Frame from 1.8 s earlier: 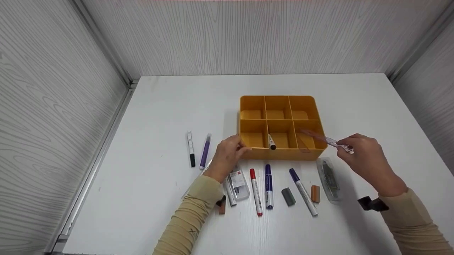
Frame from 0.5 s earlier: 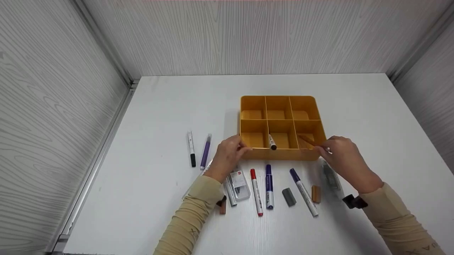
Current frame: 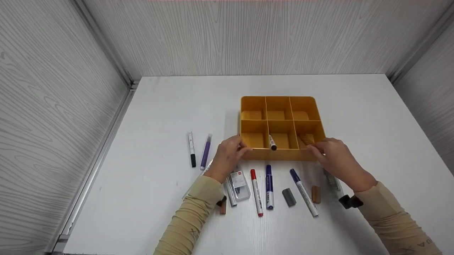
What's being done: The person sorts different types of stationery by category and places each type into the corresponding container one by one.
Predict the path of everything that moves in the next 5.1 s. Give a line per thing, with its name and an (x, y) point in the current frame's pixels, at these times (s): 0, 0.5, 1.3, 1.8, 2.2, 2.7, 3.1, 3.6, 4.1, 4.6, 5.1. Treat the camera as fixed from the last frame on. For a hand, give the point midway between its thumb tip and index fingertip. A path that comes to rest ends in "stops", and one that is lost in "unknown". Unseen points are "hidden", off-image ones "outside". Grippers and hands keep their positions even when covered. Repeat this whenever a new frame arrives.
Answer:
clear plastic compass case: (333, 183) (333, 183) (333, 183) (333, 183) (329, 178) (329, 178) (329, 177) (336, 175) (351, 168) (354, 156) (349, 149)
right hand: (307, 149) (304, 149) (329, 149) (327, 164) (323, 172) (322, 175) (324, 175) (332, 172) (346, 165) (352, 156) (348, 149)

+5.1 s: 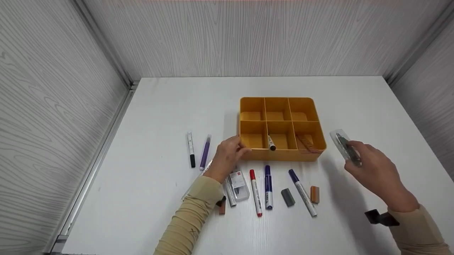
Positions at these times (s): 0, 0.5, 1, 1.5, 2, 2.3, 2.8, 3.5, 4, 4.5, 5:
clear plastic compass case: (347, 149) (331, 144) (306, 142) (282, 142) (262, 144) (258, 145) (253, 146) (250, 145) (248, 144) (250, 140) (250, 139)
right hand: (346, 149) (331, 145) (306, 141) (282, 141) (265, 142) (259, 142) (248, 146) stops

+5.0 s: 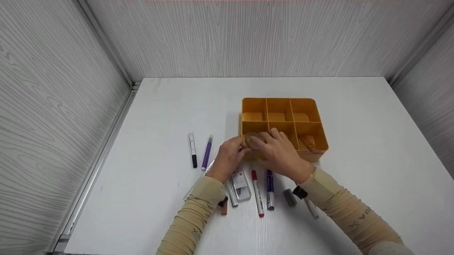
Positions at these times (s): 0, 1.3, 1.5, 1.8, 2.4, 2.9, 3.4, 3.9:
orange-brown eraser: (316, 195) (316, 195) (316, 195) (316, 195) (316, 196) (317, 197) (319, 193) (331, 179)
right hand: (251, 144) (311, 152) (314, 159) (315, 175) (310, 192) (309, 194) (313, 189) (327, 176)

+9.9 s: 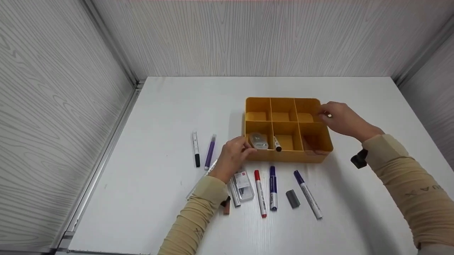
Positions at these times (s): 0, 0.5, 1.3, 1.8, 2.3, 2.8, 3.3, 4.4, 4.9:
white marker with blue cap: (308, 194) (308, 194) (308, 194) (308, 194) (308, 194) (307, 193) (308, 192) (313, 184) (311, 174)
right hand: (315, 113) (328, 122) (317, 156) (320, 166) (310, 184) (302, 195) (303, 196) (312, 189) (312, 180)

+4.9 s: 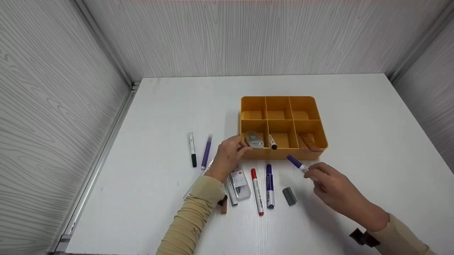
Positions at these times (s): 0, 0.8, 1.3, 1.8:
white marker with blue cap: (306, 171) (296, 147) (291, 144) (287, 143)
right hand: (308, 177) (296, 156) (289, 150) (283, 147)

